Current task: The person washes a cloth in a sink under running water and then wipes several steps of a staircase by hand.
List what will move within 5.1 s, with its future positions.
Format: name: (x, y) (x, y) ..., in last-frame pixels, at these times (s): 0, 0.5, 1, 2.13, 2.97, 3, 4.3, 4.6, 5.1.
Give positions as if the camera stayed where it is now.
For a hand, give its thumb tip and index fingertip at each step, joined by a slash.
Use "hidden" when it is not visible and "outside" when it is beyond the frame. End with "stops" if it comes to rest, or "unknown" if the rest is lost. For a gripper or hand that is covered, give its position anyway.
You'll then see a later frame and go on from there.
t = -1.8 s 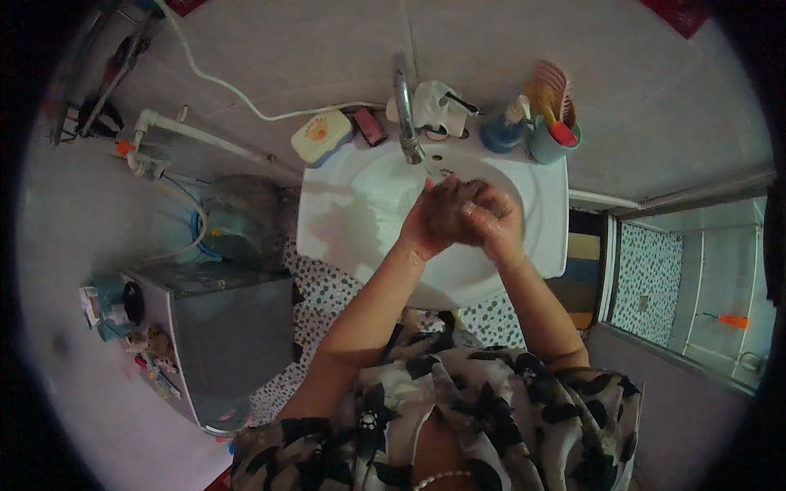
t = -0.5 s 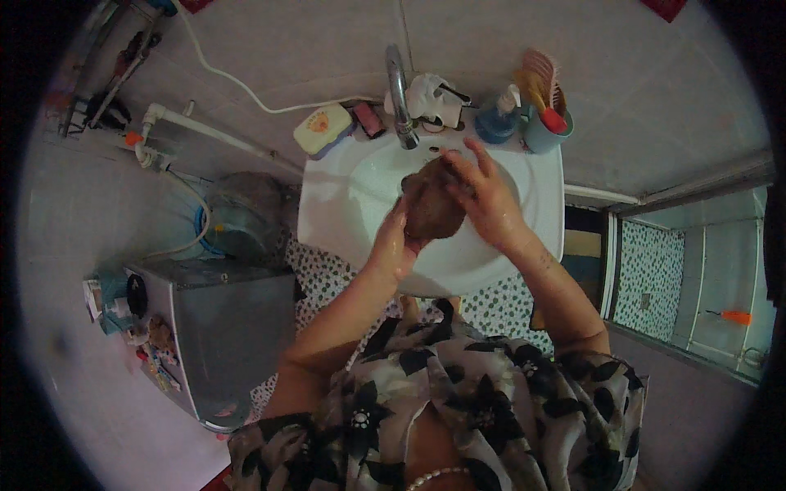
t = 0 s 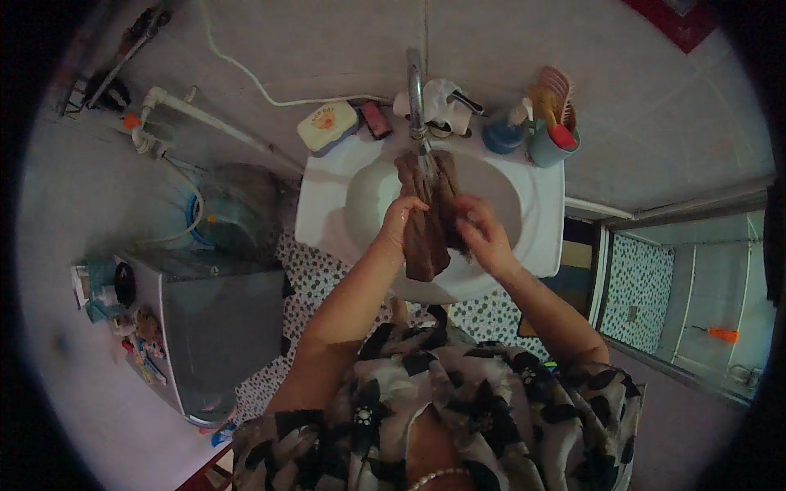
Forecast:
brown cloth: (427, 215) (432, 205) (432, 199) (412, 188) (410, 209) (412, 209) (432, 195) (438, 185) (459, 176)
left hand: (421, 202)/(436, 188) (412, 194)/(414, 175) (412, 190)/(426, 186) (420, 189)/(404, 161) (424, 202)/(424, 194) (412, 196)/(414, 192) (420, 169)/(418, 169) (402, 146)/(418, 145) (441, 147)/(436, 138)
right hand: (450, 232)/(454, 203) (458, 170)/(443, 160) (425, 189)/(414, 168) (452, 163)/(458, 128) (416, 218)/(414, 201) (417, 215)/(416, 198) (445, 168)/(445, 169) (469, 150)/(466, 153) (505, 134)/(477, 143)

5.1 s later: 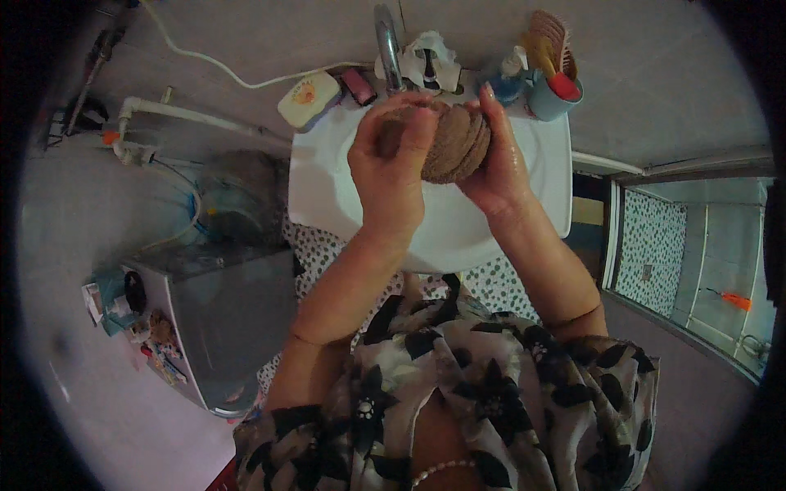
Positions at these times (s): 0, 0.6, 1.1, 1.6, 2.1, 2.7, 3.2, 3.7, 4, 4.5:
brown cloth: (447, 141) (498, 181) (448, 140) (436, 125) (419, 111) (383, 115) (362, 194) (584, 253) (614, 278) (579, 188)
left hand: (420, 111)/(415, 102) (525, 155)/(557, 138) (474, 215)/(487, 203) (461, 181)/(469, 170) (443, 155)/(452, 144) (376, 158)/(371, 131) (343, 209)/(362, 196) (547, 233)/(543, 210) (613, 288)/(627, 274) (586, 205)/(588, 201)
right hand: (496, 90)/(466, 103) (534, 54)/(482, 34) (398, 116)/(414, 131) (366, 102)/(401, 107) (349, 86)/(369, 86) (373, 59)/(349, 83) (509, 228)/(507, 214) (604, 277)/(616, 257) (646, 287)/(660, 268) unknown

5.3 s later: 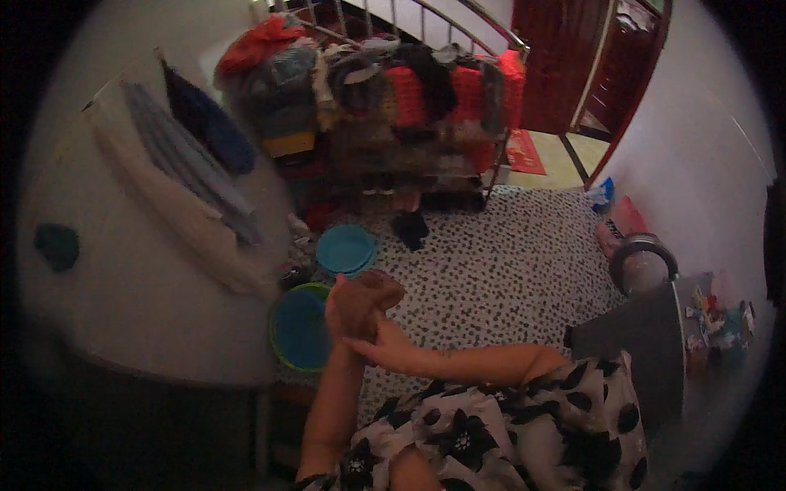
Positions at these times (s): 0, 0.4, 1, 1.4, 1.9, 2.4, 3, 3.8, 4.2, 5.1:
brown cloth: (366, 302) (515, 175) (553, 177) (577, 146) (572, 119) (553, 99) (522, 76) (503, 87) (501, 104) (467, 133)
left hand: (356, 286)/(375, 278) (505, 151)/(500, 147) (543, 185)/(548, 173) (569, 136)/(567, 135) (554, 103)/(551, 104) (538, 98)/(536, 100) (512, 74)/(515, 77) (494, 84)/(492, 90) (501, 106)/(493, 111) (468, 132)/(464, 137)
right hand: (347, 350)/(350, 309) (526, 164)/(514, 164) (562, 163)/(552, 161) (586, 141)/(580, 144) (578, 113)/(572, 116) (557, 94)/(552, 96) (525, 70)/(518, 71) (503, 83)/(499, 86) (501, 100)/(498, 101) (478, 134)/(471, 135)

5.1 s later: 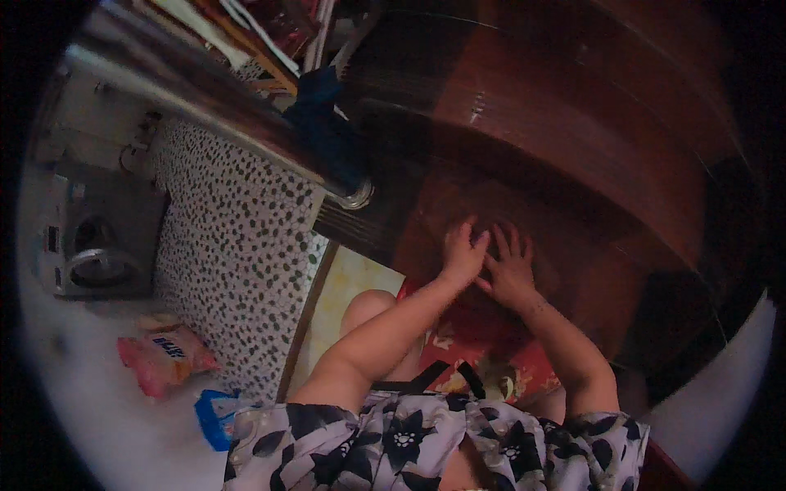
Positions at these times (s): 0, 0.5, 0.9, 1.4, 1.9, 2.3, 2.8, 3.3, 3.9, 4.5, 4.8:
brown cloth: (489, 233) (408, 183) (395, 181) (412, 253) (354, 219) (590, 266) (509, 237) (662, 325) (649, 295) (485, 240) (545, 259)
left hand: (489, 233)/(475, 215) (461, 208)/(460, 194) (396, 227)/(399, 215) (421, 220)/(424, 210) (463, 236)/(468, 228) (498, 242)/(500, 227) (492, 211)/(475, 176) (491, 221)/(485, 190) (484, 225)/(476, 199) (482, 208)/(451, 182) (486, 220)/(471, 180)
right hand: (480, 278)/(479, 245) (443, 183)/(432, 165) (368, 163)/(371, 142) (436, 281)/(432, 258) (380, 248)/(363, 228) (555, 280)/(576, 259) (493, 268)/(498, 238) (650, 325)/(668, 319) (628, 277)/(648, 280) (454, 251)/(463, 222) (533, 279)/(545, 253)

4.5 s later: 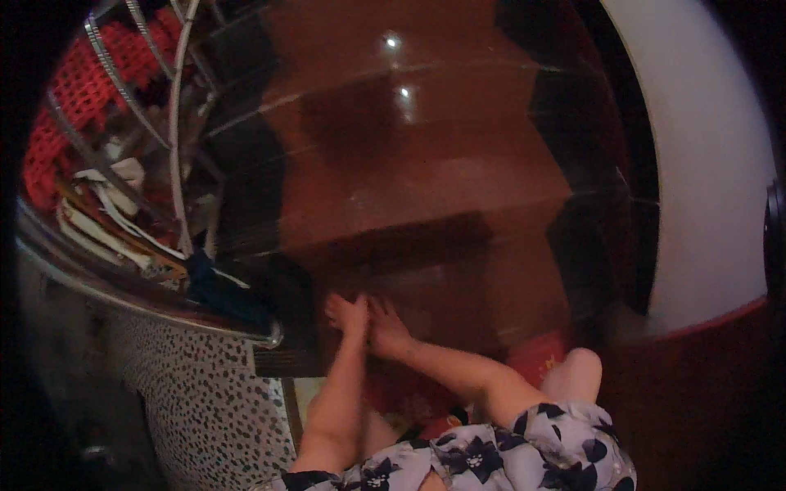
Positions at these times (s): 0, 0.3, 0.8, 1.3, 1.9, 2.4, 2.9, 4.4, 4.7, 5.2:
brown cloth: (383, 313) (439, 295) (573, 262) (520, 305) (624, 248) (627, 182) (638, 170) (299, 178) (258, 225) (490, 288)
left hand: (367, 291)/(334, 286) (373, 298)/(342, 276) (387, 306)/(365, 282) (406, 312)/(388, 288) (398, 313)/(383, 291) unknown
right hand: (365, 336)/(358, 310) (442, 315)/(435, 290) (549, 270)/(569, 257) (505, 315)/(506, 289) (632, 267)/(631, 258) (646, 178)/(645, 171) (618, 170)/(637, 157) (270, 210)/(281, 174) (267, 250)/(248, 244) (491, 235)/(477, 228)

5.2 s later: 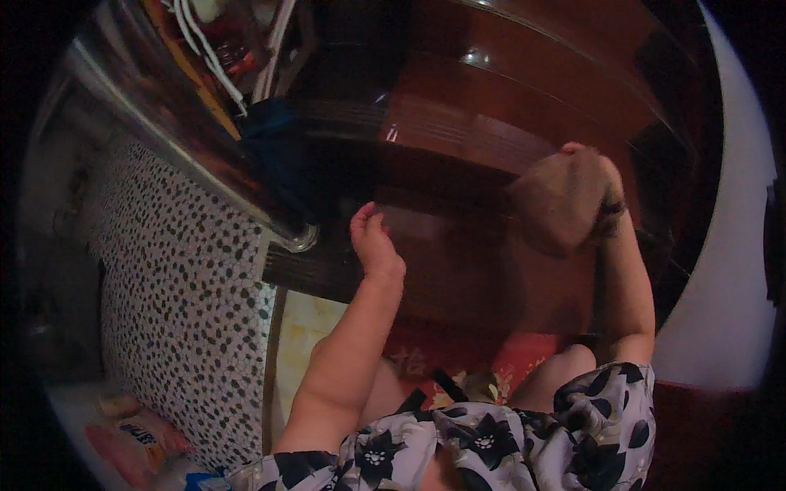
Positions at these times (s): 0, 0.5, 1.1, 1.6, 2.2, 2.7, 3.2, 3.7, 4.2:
brown cloth: (562, 201) (563, 138) (616, 288) (315, 235) (638, 322) (620, 162) (618, 190) (607, 193) (657, 239)
left hand: (382, 213)/(374, 201) (370, 204)/(362, 191) (375, 201)/(372, 190) (393, 222)/(396, 211) (444, 173)/(446, 176) (497, 146)/(494, 124) (515, 203)/(504, 155) (493, 223)/(494, 165) (509, 207)/(498, 162)
right hand: (576, 157)/(562, 151) (547, 154)/(556, 135) (599, 292)/(610, 278) (400, 287)/(392, 270) (644, 308)/(637, 300) (604, 176)/(607, 162) (599, 209)/(611, 193) (596, 220)/(598, 198) (667, 218)/(662, 212)

